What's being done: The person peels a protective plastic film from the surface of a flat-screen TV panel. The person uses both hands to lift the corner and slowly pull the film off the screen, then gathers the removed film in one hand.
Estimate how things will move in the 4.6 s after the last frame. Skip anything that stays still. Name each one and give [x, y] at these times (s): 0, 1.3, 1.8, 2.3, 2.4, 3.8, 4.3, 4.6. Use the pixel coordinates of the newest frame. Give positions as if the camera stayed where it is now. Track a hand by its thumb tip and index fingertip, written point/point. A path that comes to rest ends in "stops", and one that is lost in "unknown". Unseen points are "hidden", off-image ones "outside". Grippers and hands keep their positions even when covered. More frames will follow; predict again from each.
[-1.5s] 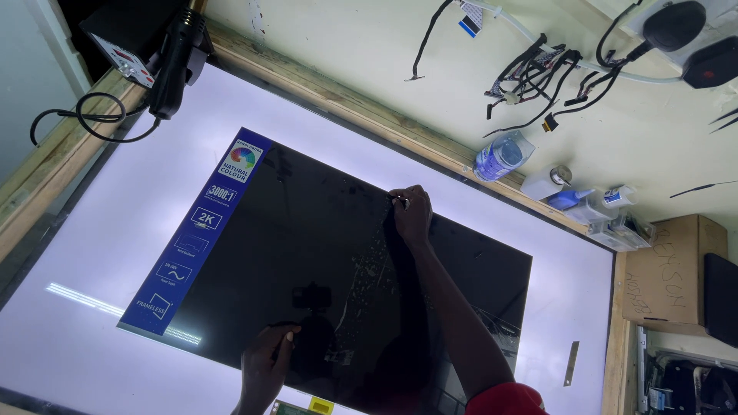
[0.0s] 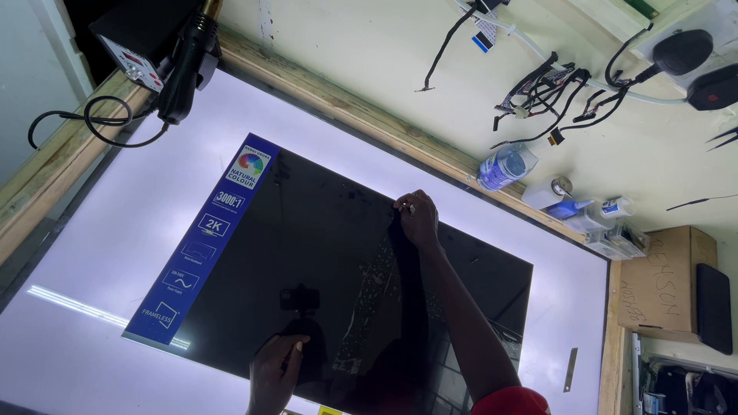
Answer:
left hand: [299, 344]/[308, 339] [319, 322]/[324, 319] [408, 217]/[401, 204] [401, 214]/[398, 212] [401, 215]/[399, 213] [402, 224]/[401, 217] [402, 230]/[400, 231] [402, 236]/[400, 236]
right hand: [403, 209]/[396, 205] [416, 220]/[417, 206] [422, 234]/[423, 218] stops

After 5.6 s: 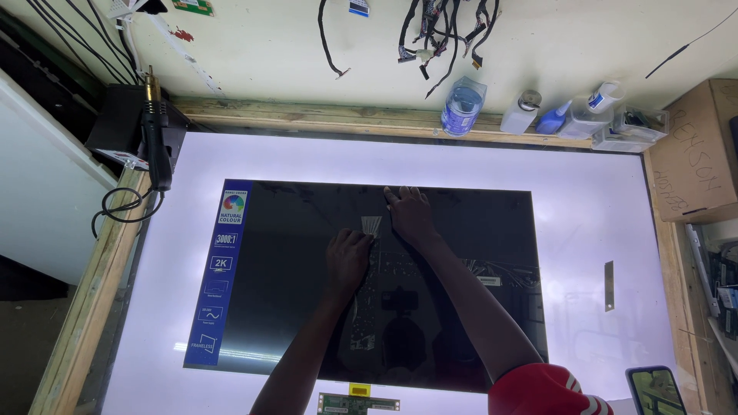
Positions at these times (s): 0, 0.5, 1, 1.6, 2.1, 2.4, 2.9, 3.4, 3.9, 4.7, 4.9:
clear plastic film strip: [370, 242] [370, 248] [369, 261] [366, 270] [364, 275] [364, 277] [361, 279] [358, 275] stops
left hand: [371, 240]/[373, 239] [370, 258]/[373, 256] [366, 280]/[369, 276] [359, 299]/[361, 294] [350, 315]/[355, 311] [344, 318]/[350, 315] [341, 320]/[346, 317] [329, 304]/[332, 301] [362, 307]/[365, 307] [387, 347]/[379, 307] [382, 348]/[380, 310]
right hand: [390, 206]/[386, 191] [389, 208]/[386, 193] [389, 209]/[386, 194] [389, 210]/[385, 195] [390, 209]/[385, 191] [390, 209]/[385, 192] [390, 210]/[385, 192] [389, 209]/[385, 191] [390, 209]/[385, 191] [353, 260]/[356, 246] [345, 266]/[352, 256]

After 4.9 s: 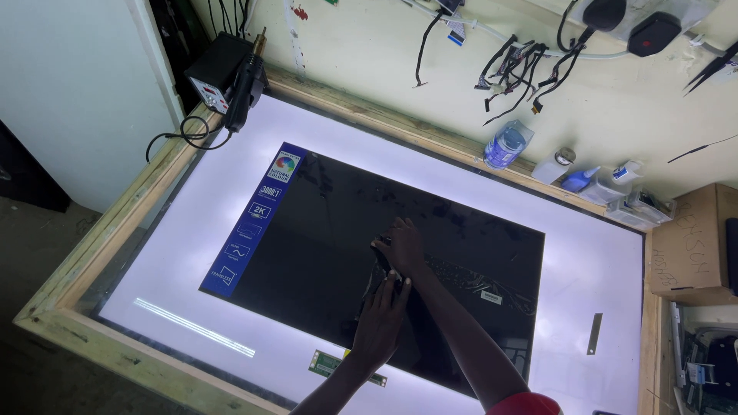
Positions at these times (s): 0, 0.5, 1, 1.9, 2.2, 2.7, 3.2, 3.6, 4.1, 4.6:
left hand: [395, 316]/[406, 279] [344, 311]/[345, 299] [341, 318]/[344, 315] [334, 322]/[341, 320] [335, 324]/[340, 322] [335, 324]/[342, 322] [335, 325]/[342, 322] [337, 321]/[343, 320] [353, 328]/[351, 305] [362, 326]/[354, 302]
right hand: [374, 242]/[381, 236] [398, 231]/[396, 229] [378, 327]/[379, 321] [371, 328]/[374, 325] [372, 323]/[374, 323] [372, 323]/[373, 321] [370, 324]/[374, 322] [369, 317]/[372, 317] [366, 322]/[370, 320] [374, 315]/[377, 316]

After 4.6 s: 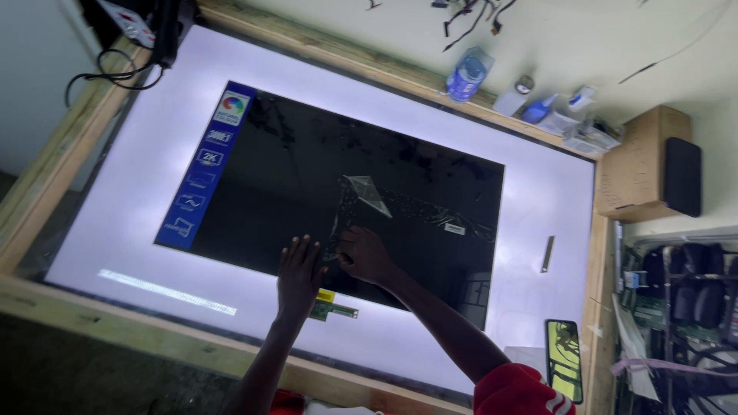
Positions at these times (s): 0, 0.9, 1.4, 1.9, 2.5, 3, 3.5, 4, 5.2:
right hand: [339, 255]/[343, 256] [335, 247]/[335, 248] [330, 254]/[332, 251] [328, 244]/[333, 247] [334, 239]/[337, 240] [338, 230]/[342, 231] [343, 216]/[345, 219] [357, 191]/[358, 192] [370, 153]/[373, 153]

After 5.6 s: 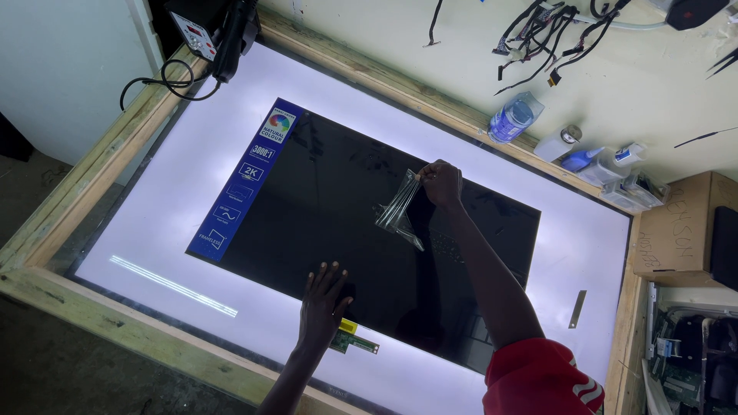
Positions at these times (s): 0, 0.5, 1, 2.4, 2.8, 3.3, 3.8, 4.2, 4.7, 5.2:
left hand: [350, 296]/[347, 272] [350, 296]/[346, 271] [352, 296]/[348, 272] [358, 254]/[355, 247] [380, 207]/[381, 207] [381, 211]/[378, 204] [385, 207]/[379, 204] [380, 206]/[379, 206] [379, 207]/[377, 203] [376, 202]/[373, 201]
right hand: [417, 176]/[418, 178] [434, 171]/[429, 173] [421, 241]/[421, 243] [403, 207]/[402, 208] [405, 211]/[404, 207] stops

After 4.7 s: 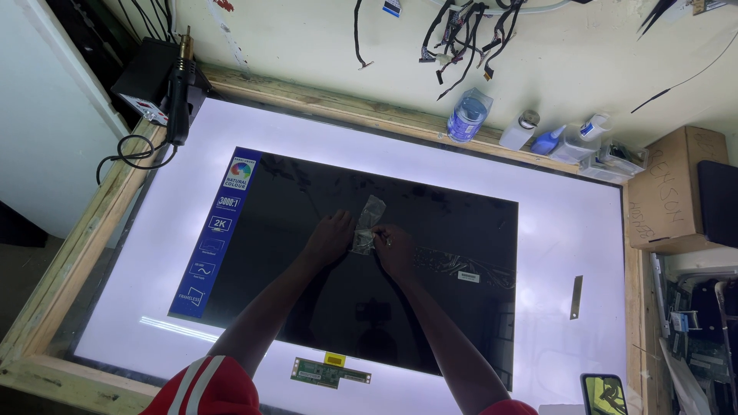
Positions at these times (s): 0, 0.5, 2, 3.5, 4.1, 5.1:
clear plastic film strip: [367, 229] [366, 228] [366, 229] [358, 241] [356, 238] [356, 247]
right hand: [374, 234]/[372, 229] [375, 233]/[372, 228] [369, 231]/[370, 229] [366, 226]/[370, 230] [348, 238]/[350, 234] [361, 243]/[359, 246]

